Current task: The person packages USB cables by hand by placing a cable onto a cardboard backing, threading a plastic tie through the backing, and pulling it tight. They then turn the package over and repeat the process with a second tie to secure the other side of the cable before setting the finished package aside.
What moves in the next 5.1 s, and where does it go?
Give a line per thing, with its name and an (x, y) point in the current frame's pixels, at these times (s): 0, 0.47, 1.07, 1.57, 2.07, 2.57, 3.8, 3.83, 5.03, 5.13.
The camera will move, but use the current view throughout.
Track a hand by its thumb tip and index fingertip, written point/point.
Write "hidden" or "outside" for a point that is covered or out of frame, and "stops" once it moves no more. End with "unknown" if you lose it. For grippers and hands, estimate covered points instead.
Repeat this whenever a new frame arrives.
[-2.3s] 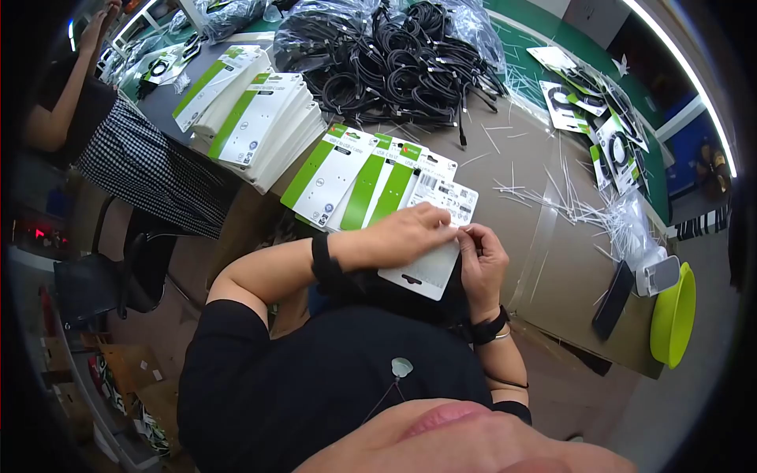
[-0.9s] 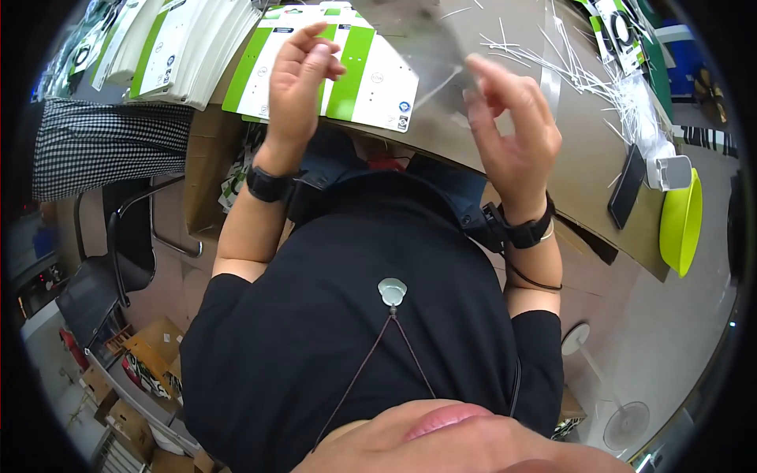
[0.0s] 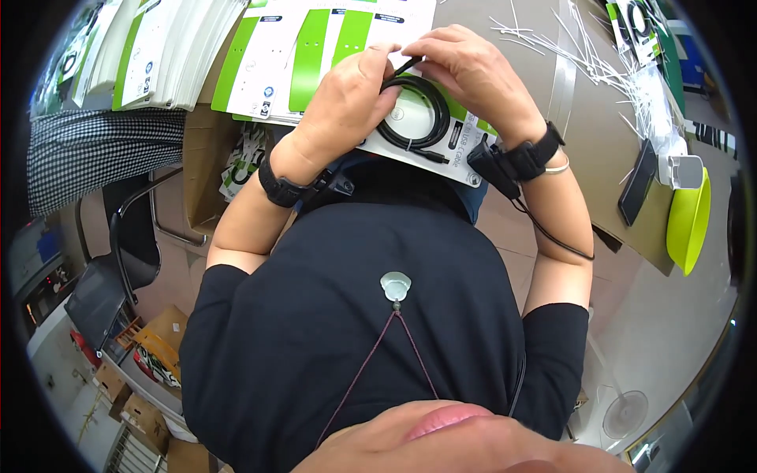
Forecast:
green and white cardboard backing card: (423, 123) (421, 124) (419, 125) (414, 127) (411, 126) (403, 138) (324, 52) (318, 47) (306, 51) (329, 58)
coiled black USB cable: (412, 114) (413, 113) (415, 117) (414, 124) (410, 123) (404, 129) (308, 27) (297, 15) hidden hidden
white plastic zip tie: hidden hidden hidden hidden hidden hidden (558, 12) (533, 7) (341, 112) (366, 113)
left hand: (397, 90)/(400, 53) (383, 92)/(389, 47) (387, 103)/(409, 72) (385, 105)/(424, 83) (393, 87)/(405, 70) (392, 106)/(391, 92) (307, 50)/(367, 41) (299, 46)/(367, 38) (275, 51)/(379, 46) (305, 55)/(395, 49)
right hand: (424, 64)/(410, 47) (407, 58)/(401, 46) (447, 109)/(448, 89) (434, 114)/(444, 96) (430, 107)/(437, 96) (428, 117)/(437, 99) (567, 39)/(556, 37) (549, 49)/(539, 47) (432, 86)/(437, 81) (427, 83)/(431, 78)

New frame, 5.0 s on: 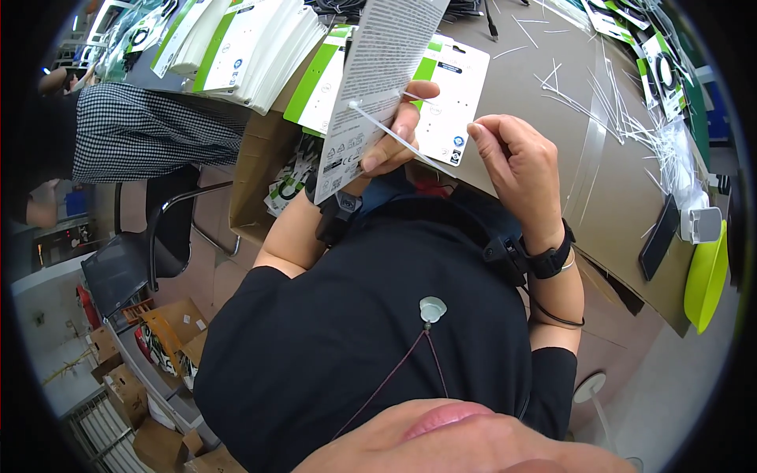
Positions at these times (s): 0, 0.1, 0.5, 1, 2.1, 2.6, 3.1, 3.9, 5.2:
green and white cardboard backing card: (378, 83) (396, 92) (455, 100) (495, 75) (498, 95) (501, 97) (506, 100) (503, 102) (448, 114)
coiled black USB cable: hidden hidden (441, 104) (479, 88) (483, 111) (486, 112) (490, 113) (495, 111) (444, 115)
white plastic zip tie: (400, 140) (420, 144) (412, 88) (492, 113) (486, 110) (484, 112) (483, 114) (488, 111) (433, 92)
left hand: (352, 78)/(437, 89) (377, 86)/(449, 94) (421, 90)/(432, 80) (462, 104)/(463, 75) (473, 102)/(480, 83) (473, 109)/(481, 91) (477, 115)/(485, 97) (479, 123)/(494, 100) (430, 97)/(430, 76)
right hand: (476, 129)/(480, 125) (471, 126)/(476, 123) (540, 111)/(543, 91) (509, 109)/(502, 100) (493, 125)/(493, 129) (489, 127)/(490, 132) (489, 128)/(488, 131) (493, 120)/(486, 123) (475, 92)/(485, 76)

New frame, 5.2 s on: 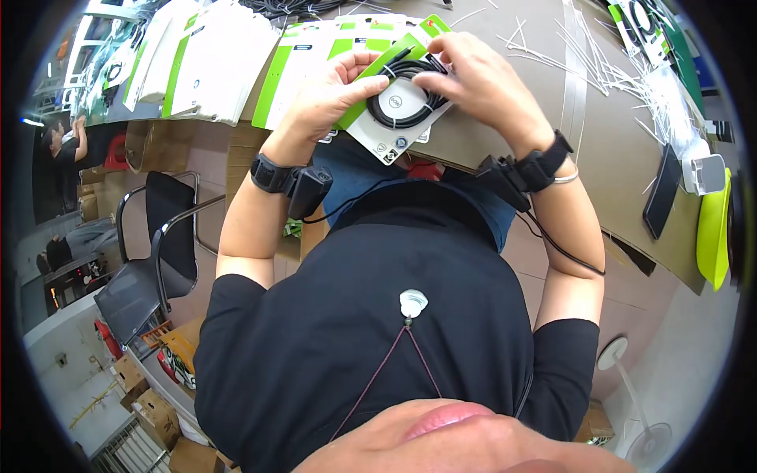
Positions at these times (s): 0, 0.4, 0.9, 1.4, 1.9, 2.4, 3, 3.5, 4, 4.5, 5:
coiled black USB cable: (405, 95) (403, 101) (414, 97) (405, 111) (401, 100) (399, 106) (399, 107) (401, 106) (402, 109) (397, 111) (395, 98)
white plastic zip tie: (389, 73) (391, 79) (387, 79) (383, 78) (379, 78) (377, 80) (377, 82) (377, 73) (379, 77) (375, 81) (367, 78)
left hand: (385, 79)/(386, 58) (399, 99)/(389, 71) (413, 74)/(436, 69) (427, 98)/(432, 101) (384, 102)/(361, 87) (380, 109)/(361, 94) (382, 111)/(366, 99) (387, 107)/(373, 96) (386, 112)/(375, 105) (378, 115)/(366, 97) (372, 101)/(368, 80)
right hand: (432, 65)/(439, 46) (425, 81)/(425, 65) (447, 56)/(439, 50) (441, 60)/(443, 61) (416, 74)/(423, 63) (411, 86)/(422, 74) (412, 88)/(418, 79) (406, 83)/(416, 76) (410, 90)/(411, 77) (411, 84)/(411, 72) (421, 63)/(418, 32)

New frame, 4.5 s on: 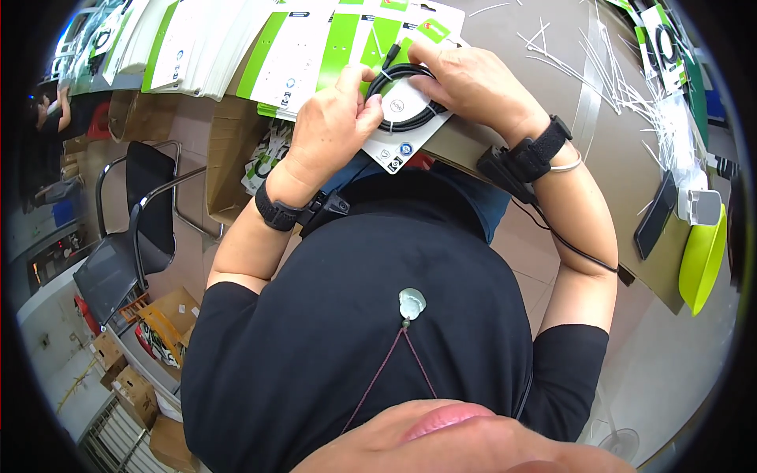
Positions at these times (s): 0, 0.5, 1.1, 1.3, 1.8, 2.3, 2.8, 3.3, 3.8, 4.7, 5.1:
green and white cardboard backing card: (407, 88) (408, 74) (412, 53) (405, 38) (419, 46) (425, 53) (432, 54) (456, 74) (441, 53) (460, 67) (435, 48)
coiled black USB cable: (402, 97) (403, 83) (403, 68) (400, 52) (414, 60) (420, 69) (421, 69) (437, 88) (436, 70) (445, 78) (428, 59)
white plastic zip tie: (382, 61) (374, 58) (368, 54) (357, 38) (372, 51) (382, 61) (382, 57) (404, 68) (396, 52) (412, 55) (395, 43)
left hand: (380, 99)/(370, 78) (378, 84)/(375, 59) (393, 77)/(389, 40) (382, 66)/(383, 31) (394, 72)/(399, 35) (396, 66)/(404, 38) (397, 67)/(408, 36) (412, 74)/(423, 49) (382, 44)/(417, 29) (422, 85)/(424, 56) (409, 59)/(413, 44)
right hand: (421, 70)/(423, 56) (441, 51)/(443, 16) (395, 102)/(435, 18) (460, 58)/(499, 15) (437, 66)/(462, 40) (411, 111)/(410, 72) (495, 58)/(512, 23) (458, 67)/(448, 40) (490, 52)/(476, 39) (474, 59)/(466, 30) (476, 73)/(486, 39)

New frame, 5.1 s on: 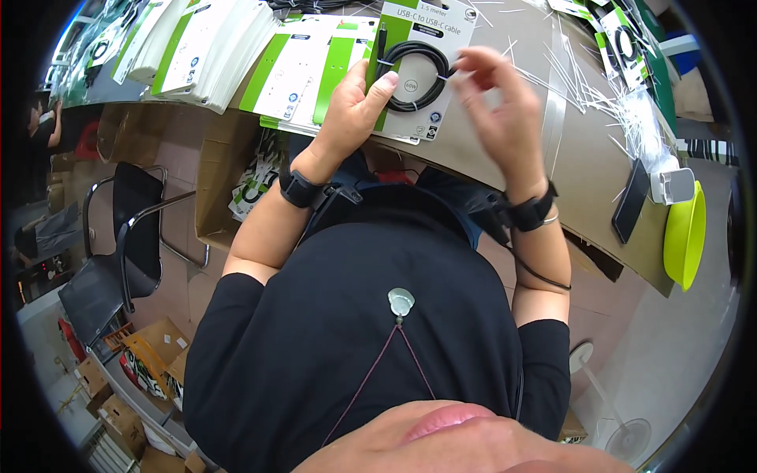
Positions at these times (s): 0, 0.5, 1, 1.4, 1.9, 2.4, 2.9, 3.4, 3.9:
green and white cardboard backing card: (419, 66) (412, 62) (469, 110) (468, 111) (352, 52) (423, 90) (373, 57) (356, 37) (345, 35)
coiled black USB cable: (413, 76) (408, 74) (453, 123) (452, 126) (424, 109) (397, 94) (367, 63) (347, 42) hidden
white plastic zip tie: (384, 63) (376, 67) (426, 90) (428, 95) (398, 78) (369, 64) (342, 53) hidden hidden
white plastic zip tie: hidden hidden hidden hidden hidden (549, 81) (524, 70) (525, 48) (467, 60)
left hand: (397, 75)/(399, 64) (390, 80)/(392, 63) (404, 102)/(438, 89) (420, 113)/(441, 94) (352, 72)/(377, 89) (373, 91)/(393, 108) (341, 68)/(361, 51) (316, 54)/(357, 41) (336, 43)/(375, 50)
right hand: (455, 84)/(462, 55) (428, 106)/(433, 77) (475, 119)/(469, 83) (466, 112)/(459, 84) (470, 75)/(460, 59) (432, 115)/(426, 97) (535, 67)/(535, 60) (531, 45)/(528, 36) (460, 66)/(458, 50)

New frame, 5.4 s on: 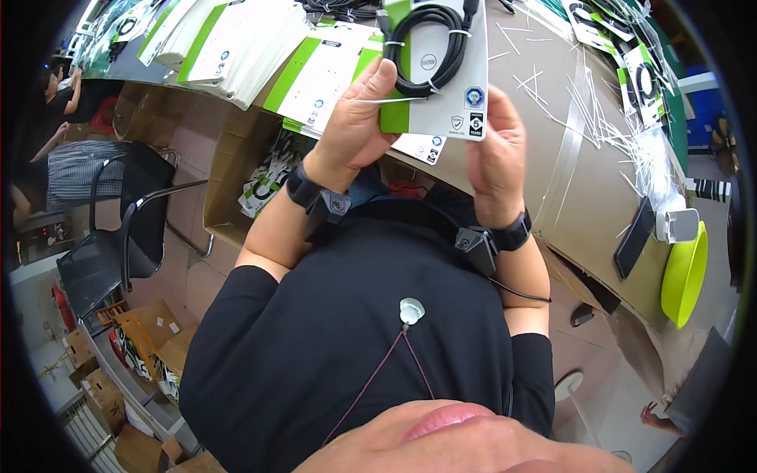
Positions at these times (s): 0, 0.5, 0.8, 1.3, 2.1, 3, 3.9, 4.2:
green and white cardboard backing card: (434, 53) (427, 37) (429, 38) (455, 80) (472, 40) (450, 63) (354, 58) (422, 50)
coiled black USB cable: (426, 51) (430, 44) (432, 50) (457, 87) (461, 72) (444, 62) (421, 53) (414, 51)
white plastic zip tie: (394, 44) (390, 47) (393, 64) hidden hidden (405, 49) hidden hidden
white plastic zip tie: (393, 101) (467, 99) (443, 85) (433, 109) hidden (441, 107) hidden hidden
left hand: (383, 59)/(421, 54) (413, 78)/(407, 52) (417, 89)/(399, 55) (428, 112)/(420, 80) (433, 109)/(426, 74) (412, 86)/(425, 57) (366, 61)/(410, 69) (395, 64)/(418, 59)
right hand: (471, 107)/(471, 88) (465, 106)/(460, 100) (458, 101)/(454, 104) (448, 106)/(441, 106) (481, 102)/(490, 78) (466, 122)/(465, 102) (495, 112)/(492, 99) (472, 128)/(463, 109)

